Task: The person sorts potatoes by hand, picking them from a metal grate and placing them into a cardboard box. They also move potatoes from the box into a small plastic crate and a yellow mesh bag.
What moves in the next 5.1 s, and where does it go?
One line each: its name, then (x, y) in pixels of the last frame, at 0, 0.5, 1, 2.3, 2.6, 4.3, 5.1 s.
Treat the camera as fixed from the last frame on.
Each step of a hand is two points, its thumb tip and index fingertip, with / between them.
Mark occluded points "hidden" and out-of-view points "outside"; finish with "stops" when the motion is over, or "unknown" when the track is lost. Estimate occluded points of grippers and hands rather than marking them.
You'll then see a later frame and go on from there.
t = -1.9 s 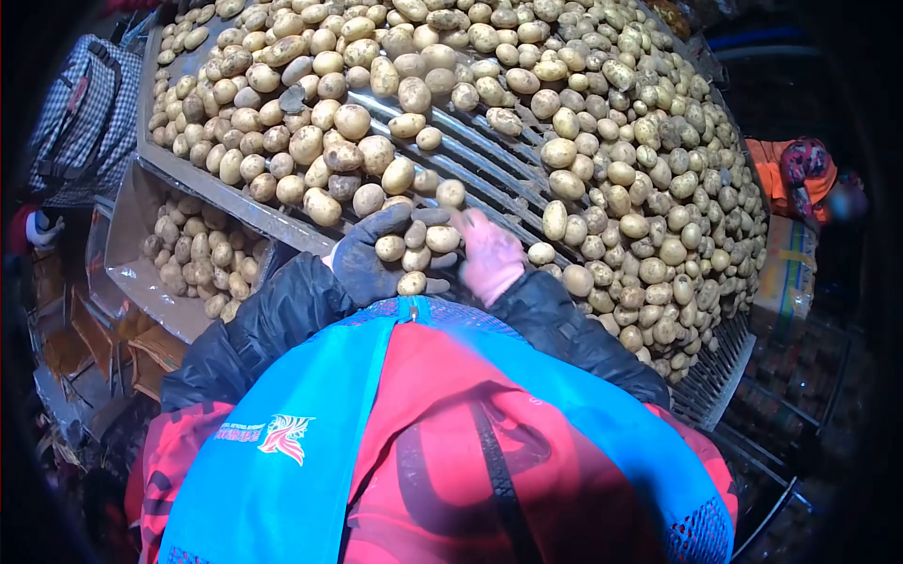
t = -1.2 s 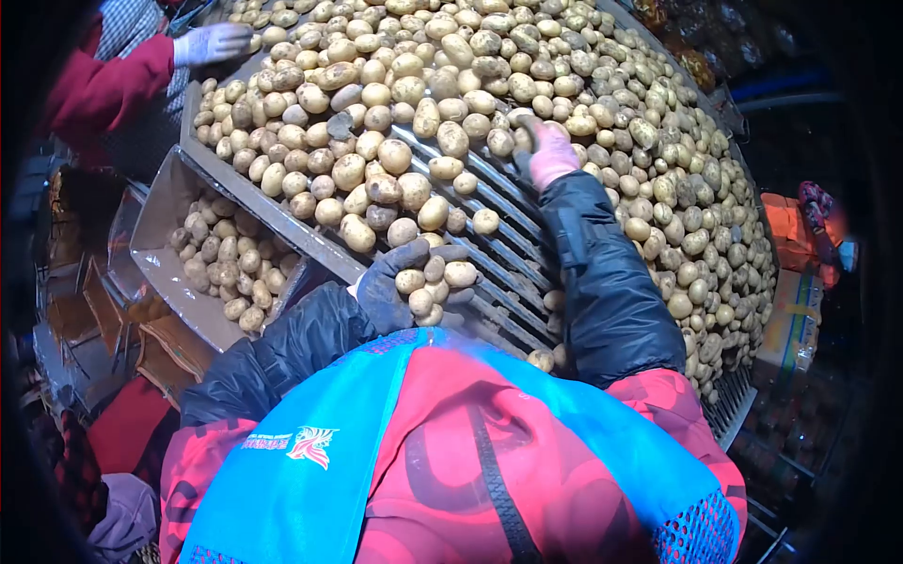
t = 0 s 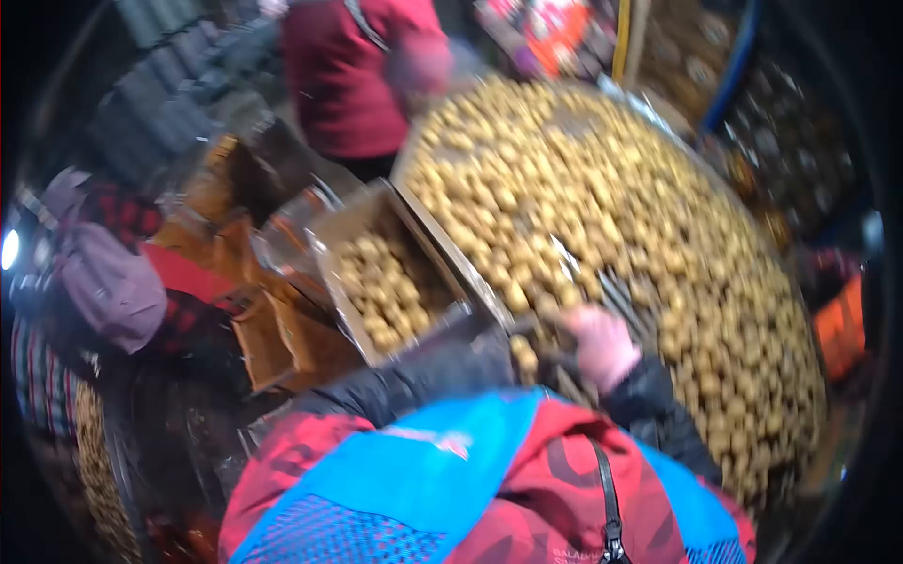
handful of small potatoes: (523, 355) (503, 361) (414, 338) (389, 324) (389, 324) hidden hidden
brownish round potato: hidden hidden (531, 264) (501, 293) (508, 292) (248, 408) hidden
left hand: (522, 326)/(537, 327) (491, 321)/(518, 328) (377, 304)/(396, 307) (367, 257)/(371, 253) (342, 269)/(346, 259) (229, 403)/(252, 394) (306, 301)/(294, 283)
right hand: (546, 354)/(549, 315) (554, 277)/(565, 255) (538, 270)/(532, 265) (504, 295)/(501, 292) (514, 293)/(511, 292) (328, 342)/(316, 318) (525, 330)/(538, 311)

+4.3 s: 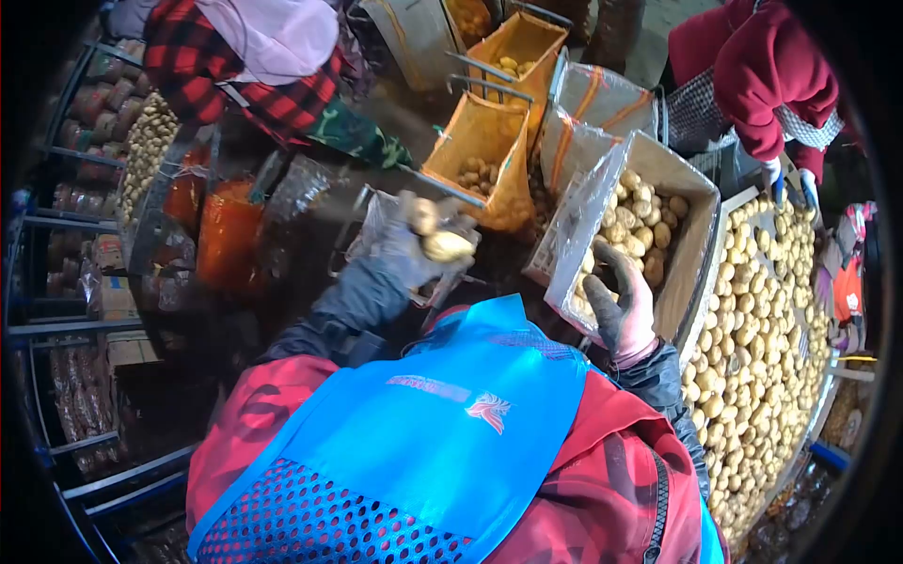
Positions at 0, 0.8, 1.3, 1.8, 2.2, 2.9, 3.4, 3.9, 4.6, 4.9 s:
left hand: (407, 190)/(441, 207) (585, 198)/(590, 167) (701, 424)/(715, 425) (735, 426)/(736, 412) (747, 411)/(747, 406) (721, 399)/(711, 410) (723, 399)/(713, 407) (725, 397)/(720, 411) (730, 383)/(710, 410) (729, 387)/(710, 414)
right hand: (586, 286)/(598, 249) (658, 439)/(675, 438) (646, 461)/(673, 453) (673, 434)/(690, 417) (689, 408)/(701, 397) (773, 399)/(777, 405) (753, 402)/(758, 399) (743, 430)/(745, 423) (774, 384)/(785, 382) (779, 358)/(779, 360)

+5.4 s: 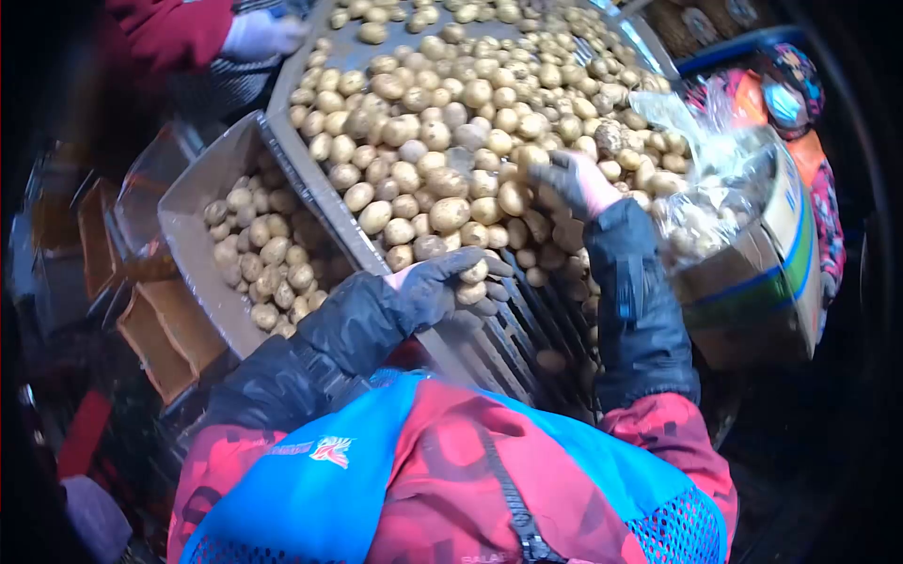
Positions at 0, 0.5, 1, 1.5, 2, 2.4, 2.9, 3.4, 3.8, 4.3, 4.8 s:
pair of small potatoes: (471, 281) (442, 306) (304, 378) (267, 418) (207, 468) (228, 490) (210, 440) (212, 399) (170, 392) (130, 410) (92, 369)
pair of large round potatoes: hidden hidden (532, 230) (380, 292) (160, 342) (63, 312) hidden hidden hidden hidden hidden
large oblong yellow potato: hidden hidden hidden (403, 243) (142, 311) (56, 263) (148, 313) hidden hidden hidden hidden
left hand: (473, 245)/(506, 267) (432, 270)/(484, 290) (269, 357)/(320, 346) (230, 406)/(272, 388) (190, 471)/(197, 447) (214, 496)/(214, 474) (185, 436)/(202, 414) (182, 397)/(201, 369) (151, 392)/(156, 367) (156, 396)/(98, 391) (114, 351)/(66, 347)
right hand: (530, 175)/(539, 159) (495, 189)/(490, 182) (537, 206)/(503, 202) (443, 232)/(361, 241) (134, 302)/(141, 313) (51, 265)/(66, 269) (152, 289)/(143, 323) (352, 326)/(349, 313) (373, 338)/(365, 340) (380, 336)/(371, 332) (414, 346)/(407, 337)

